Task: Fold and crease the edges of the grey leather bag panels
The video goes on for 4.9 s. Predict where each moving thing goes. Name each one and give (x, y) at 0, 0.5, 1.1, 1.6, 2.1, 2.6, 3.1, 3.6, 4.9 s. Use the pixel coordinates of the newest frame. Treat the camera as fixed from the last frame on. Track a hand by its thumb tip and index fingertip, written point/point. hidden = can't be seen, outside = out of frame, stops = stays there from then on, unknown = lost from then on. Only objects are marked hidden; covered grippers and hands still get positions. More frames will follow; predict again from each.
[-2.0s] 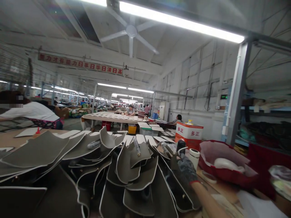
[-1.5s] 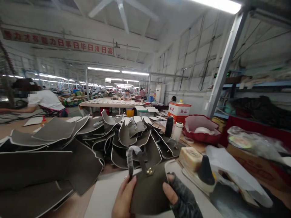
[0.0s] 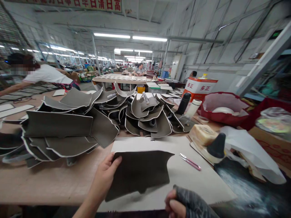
grey leather bag panel with handle: (140, 173) (146, 182) (143, 179) (141, 180) (141, 181) (141, 183) (141, 185) (142, 186) (150, 186)
left hand: (122, 156)/(124, 150) (136, 144)/(136, 146) (141, 144)/(141, 141) (150, 160)/(145, 167) (147, 162)/(146, 170) (150, 166)/(146, 174) (150, 168)/(144, 173) (148, 167)/(147, 173) (149, 175)/(146, 180)

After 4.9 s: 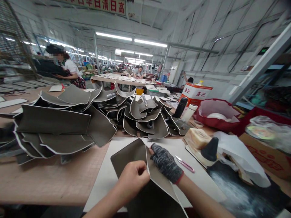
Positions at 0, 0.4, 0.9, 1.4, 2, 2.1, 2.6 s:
grey leather bag panel with handle: (148, 185) (137, 177) (139, 154) (142, 169) (147, 171) (148, 171) (146, 177)
left hand: (147, 173)/(144, 178) (138, 159)/(137, 164) (134, 152)/(133, 159) (134, 149)/(135, 146) (129, 157)/(131, 157) (129, 157)/(132, 157) (143, 157)/(144, 159)
right hand: (151, 148)/(149, 151) (146, 187)/(141, 167) (157, 161)/(155, 156) (159, 157)/(155, 153) (169, 150)/(165, 148) (170, 149)/(166, 148) (168, 153)/(163, 153)

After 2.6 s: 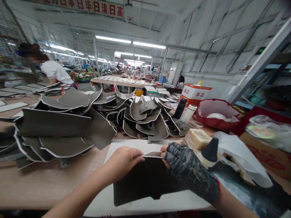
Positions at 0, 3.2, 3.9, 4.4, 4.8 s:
grey leather bag panel with handle: (172, 126) (151, 143) (145, 169) (145, 174) (143, 179)
left hand: (143, 159)/(144, 161) (151, 144)/(150, 145) (139, 178)/(135, 168) (137, 168)/(131, 161) (155, 165)/(146, 174)
right hand: (167, 155)/(162, 154) (160, 165)/(157, 160) (165, 158)/(166, 167) (165, 173)/(165, 174) (153, 168)/(154, 172)

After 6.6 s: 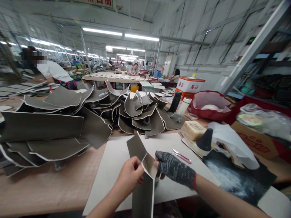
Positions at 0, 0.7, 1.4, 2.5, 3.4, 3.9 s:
grey leather bag panel with handle: (144, 179) (145, 183) (143, 178) (140, 165) (137, 162) (140, 178)
left hand: (143, 167)/(141, 169) (147, 173)/(147, 175) (138, 164)/(135, 169) (140, 156)/(139, 161) (127, 149)/(131, 144) (136, 160)/(139, 164)
right hand: (154, 163)/(158, 166) (145, 154)/(140, 149) (152, 189)/(148, 177) (150, 167)/(144, 158) (156, 154)/(150, 151) (153, 155)/(154, 157)

